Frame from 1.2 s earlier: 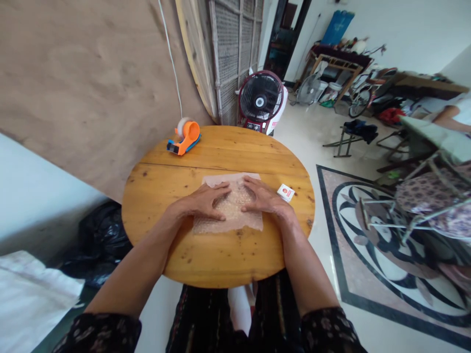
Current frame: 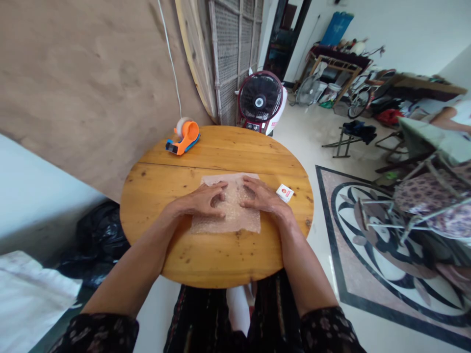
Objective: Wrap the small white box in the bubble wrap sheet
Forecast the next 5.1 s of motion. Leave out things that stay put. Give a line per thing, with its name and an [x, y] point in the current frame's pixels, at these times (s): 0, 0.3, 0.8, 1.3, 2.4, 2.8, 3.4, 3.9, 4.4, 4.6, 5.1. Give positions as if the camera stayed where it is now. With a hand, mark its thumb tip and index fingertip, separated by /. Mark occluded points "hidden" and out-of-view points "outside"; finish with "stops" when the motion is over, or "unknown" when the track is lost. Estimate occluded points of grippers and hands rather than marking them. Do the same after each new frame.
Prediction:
small white box: [284, 193] [284, 193] [284, 193] [284, 193] [219, 207] [231, 198] [230, 195] stops
left hand: [223, 216]/[221, 202] [225, 210]/[225, 200] [224, 217]/[232, 192] [222, 224]/[231, 194] [222, 221]/[232, 191] [221, 222]/[231, 188] [220, 215]/[229, 187] [220, 215]/[230, 187] [220, 215]/[230, 183] [220, 215]/[230, 186] [220, 215]/[228, 190]

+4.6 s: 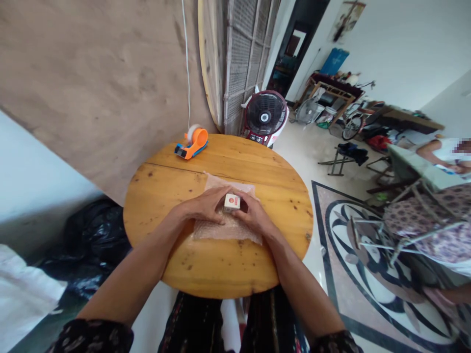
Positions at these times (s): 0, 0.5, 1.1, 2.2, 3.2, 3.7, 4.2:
bubble wrap sheet: [229, 210] [228, 211] [231, 206] [231, 210] [227, 201] [229, 198] [232, 198]
left hand: [225, 222]/[236, 194] [225, 222]/[234, 198] [234, 211]/[242, 196] [233, 209]/[241, 197] [231, 202]/[235, 202] [230, 198]/[236, 191] [228, 197]/[226, 200]
right hand: [235, 212]/[231, 191] [235, 212]/[232, 194] [241, 208]/[241, 185] [239, 207]/[238, 189] [238, 212]/[232, 212] [237, 199]/[236, 202] [236, 197]/[238, 200]

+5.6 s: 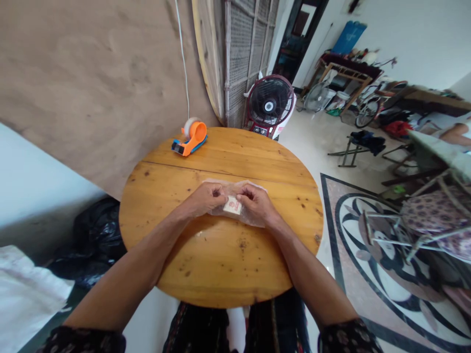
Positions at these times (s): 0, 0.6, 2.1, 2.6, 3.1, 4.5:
left hand: [227, 199]/[220, 201] [226, 199]/[218, 201] [222, 204]/[211, 208] [224, 206]/[210, 207] [226, 205]/[214, 204] [231, 205]/[227, 203]
right hand: [238, 196]/[238, 198] [237, 197]/[234, 197] [235, 206]/[231, 203] stops

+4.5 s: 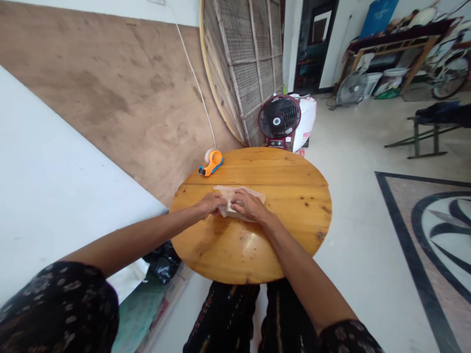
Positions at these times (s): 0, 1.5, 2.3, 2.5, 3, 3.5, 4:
left hand: [229, 204]/[226, 204] [230, 208]/[233, 208] [233, 214]/[236, 213] [232, 214]/[236, 213] [230, 215]/[234, 213] stops
right hand: [233, 206]/[231, 205] [236, 208]/[236, 199] [239, 221]/[234, 212] [239, 215]/[232, 203] [241, 196]/[238, 188] [244, 193]/[241, 193] [244, 205]/[247, 209]

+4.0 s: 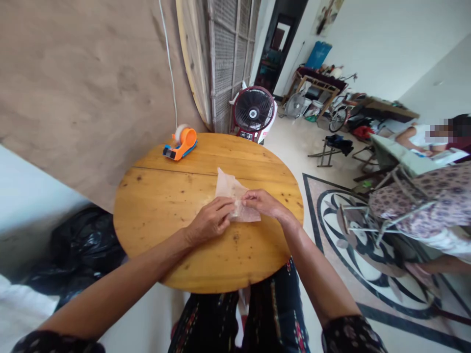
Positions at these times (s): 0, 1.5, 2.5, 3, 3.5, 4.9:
bubble wrap sheet: [235, 199] [232, 198] [225, 197] stops
left hand: [226, 217]/[238, 211] [226, 218]/[240, 213] [227, 214]/[234, 190] [226, 213]/[225, 209] [226, 215]/[231, 218] [226, 211]/[225, 209]
right hand: [243, 203]/[243, 206] [241, 203]/[245, 209] [231, 201]/[233, 213] [232, 202]/[235, 214] [232, 203]/[231, 212] [229, 216]/[227, 213]

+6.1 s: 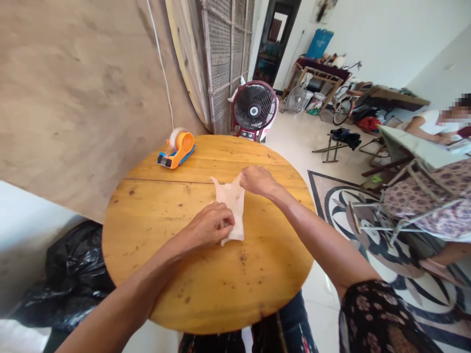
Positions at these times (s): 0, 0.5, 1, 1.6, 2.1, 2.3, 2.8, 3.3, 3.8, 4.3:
right hand: [245, 181]/[244, 183] [245, 183]/[235, 178] [232, 185]/[229, 190] [233, 180]/[228, 181] [232, 180]/[227, 182] [233, 179]/[230, 184] [240, 177]/[240, 173] [238, 185]/[245, 190] [232, 184]/[237, 191] [230, 186]/[230, 193]

